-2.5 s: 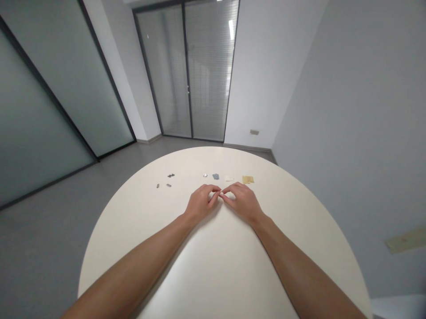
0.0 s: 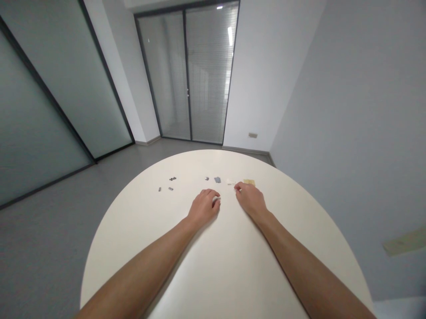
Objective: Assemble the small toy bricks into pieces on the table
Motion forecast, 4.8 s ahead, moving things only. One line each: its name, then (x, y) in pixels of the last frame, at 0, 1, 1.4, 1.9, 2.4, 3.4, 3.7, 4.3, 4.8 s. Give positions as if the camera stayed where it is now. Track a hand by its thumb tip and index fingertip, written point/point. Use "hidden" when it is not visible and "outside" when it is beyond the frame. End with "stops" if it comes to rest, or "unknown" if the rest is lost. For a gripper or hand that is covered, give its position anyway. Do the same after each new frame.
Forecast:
small grey toy brick: (171, 189) (171, 189) (171, 189) (171, 189) (187, 193) (220, 201) (221, 199) (222, 196) (222, 195)
left hand: (218, 200)/(220, 198) (217, 198)/(220, 195) (217, 198)/(220, 196) (205, 194)/(200, 185) (199, 192)/(187, 186) (219, 203)/(222, 197) (219, 201)/(222, 199) stops
right hand: (239, 190)/(236, 189) (238, 175)/(235, 176) (239, 177)/(234, 175) (235, 197)/(233, 193) (236, 198)/(234, 194) (225, 203)/(223, 203) (226, 199)/(225, 200) (227, 198)/(225, 197) (228, 198)/(225, 197)

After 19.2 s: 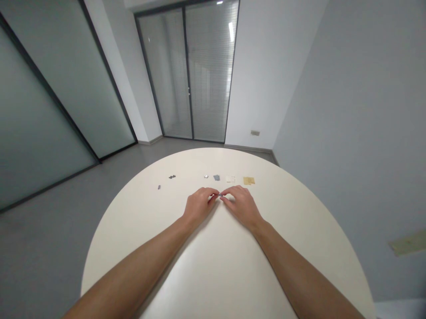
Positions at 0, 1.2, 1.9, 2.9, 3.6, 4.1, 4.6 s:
right hand: (222, 197)/(221, 195) (222, 201)/(219, 200) (222, 202)/(218, 202) (220, 204)/(217, 200) (218, 205)/(217, 199) (224, 203)/(219, 197) (226, 200)/(221, 197)

